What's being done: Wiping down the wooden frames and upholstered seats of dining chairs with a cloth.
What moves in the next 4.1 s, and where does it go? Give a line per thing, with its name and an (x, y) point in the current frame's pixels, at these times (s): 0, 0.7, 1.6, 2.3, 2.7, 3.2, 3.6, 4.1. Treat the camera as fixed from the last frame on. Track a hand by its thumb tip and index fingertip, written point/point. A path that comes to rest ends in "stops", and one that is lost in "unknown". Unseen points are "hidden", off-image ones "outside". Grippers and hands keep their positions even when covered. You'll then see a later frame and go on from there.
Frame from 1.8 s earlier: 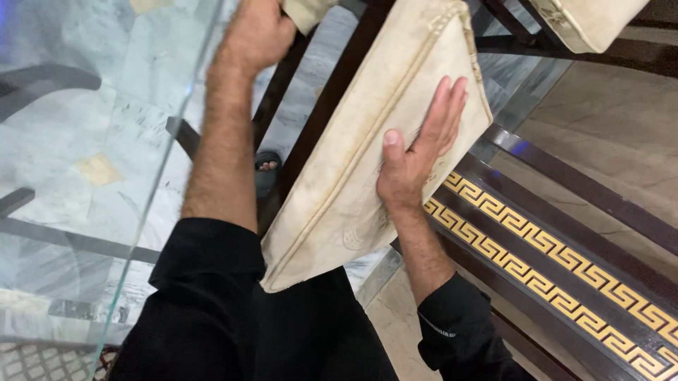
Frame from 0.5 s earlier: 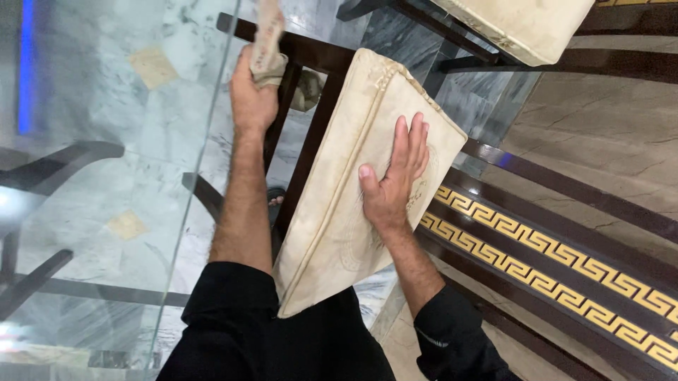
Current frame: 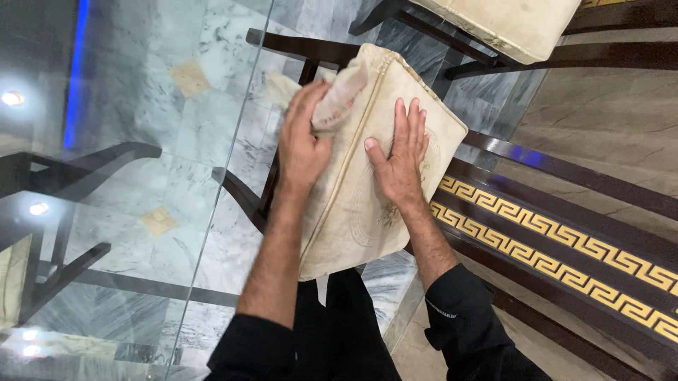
crumpled cream cleaning cloth: (326, 97) (257, 111) (354, 160) (363, 62) (334, 147) (333, 151) (364, 75) (315, 183)
left hand: (318, 128)/(326, 84) (257, 140)/(241, 106) (337, 192)/(350, 154) (348, 91)/(355, 45) (318, 176)/(330, 137) (330, 172)/(330, 140) (352, 100)/(352, 56) (316, 209)/(310, 174)
right hand: (366, 142)/(400, 101) (368, 144)/(400, 103) (365, 158)/(399, 103) (367, 145)/(398, 105) stops

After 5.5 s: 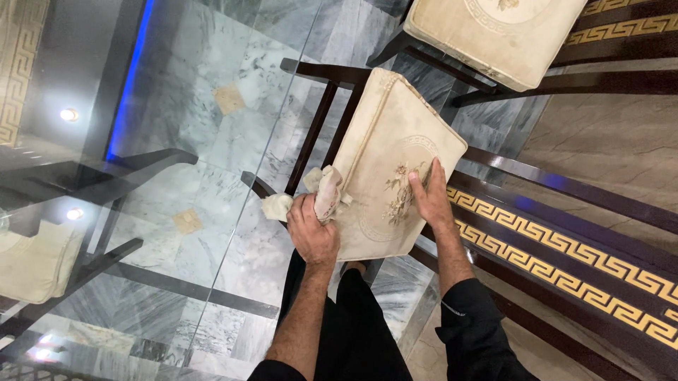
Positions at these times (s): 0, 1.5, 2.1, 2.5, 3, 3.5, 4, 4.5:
crumpled cream cleaning cloth: (318, 195) (315, 195) (285, 204) (311, 205) (322, 196) (322, 196) (335, 177) (363, 111)
dark wooden chair with cream seat: (390, 174) (403, 177) (400, 175) (403, 174) (398, 176) (402, 172) stops
left hand: (320, 214)/(312, 193) (319, 216)/(312, 195) (325, 206)/(304, 195) (326, 212)/(306, 195) (320, 218)/(311, 196) (320, 216)/(312, 195) (326, 197)/(320, 170) (356, 128)/(356, 99)
right hand: (410, 174)/(438, 159) (333, 188)/(323, 175) (302, 231)/(290, 217) (312, 199)/(312, 188) (350, 143)/(354, 115) (330, 167)/(330, 161) (361, 173)/(361, 154) (363, 170)/(370, 153)

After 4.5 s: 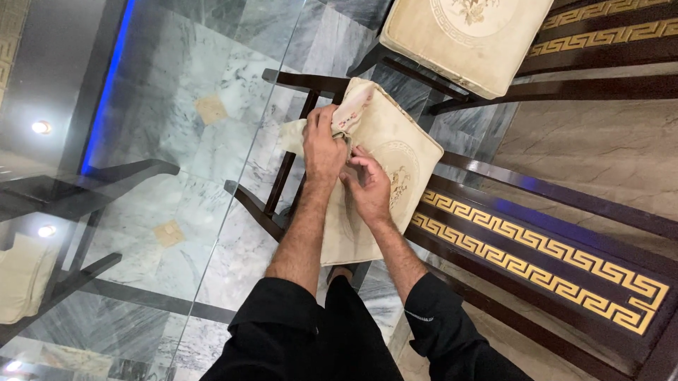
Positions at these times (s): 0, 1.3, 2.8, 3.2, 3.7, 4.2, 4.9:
crumpled cream cleaning cloth: (341, 119) (257, 211) (283, 213) (281, 215) (299, 184) (392, 83) (366, 206)
left hand: (334, 136)/(334, 108) (311, 213)/(287, 201) (300, 224)/(294, 202) (306, 216)/(294, 201) (309, 216)/(289, 198) (322, 212)/(306, 193) (325, 214)/(310, 194)
right hand: (343, 176)/(349, 159) (267, 209)/(266, 197) (226, 161)/(225, 99) (296, 205)/(298, 173) (339, 195)/(326, 188) (400, 122)/(407, 85) (368, 244)/(376, 224)

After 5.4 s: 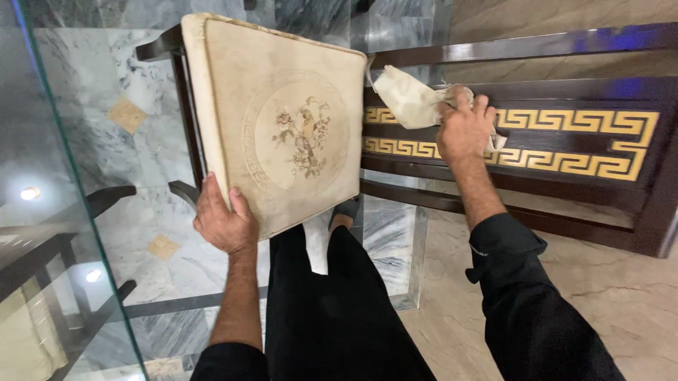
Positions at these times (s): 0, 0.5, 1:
crumpled cream cleaning cloth: (422, 102) (591, 73) (500, 104)
left hand: (233, 189)/(208, 175) (235, 188)/(211, 176) (257, 179)/(229, 160)
right hand: (449, 127)/(440, 114) (597, 113)/(606, 96) (526, 134)/(514, 117)

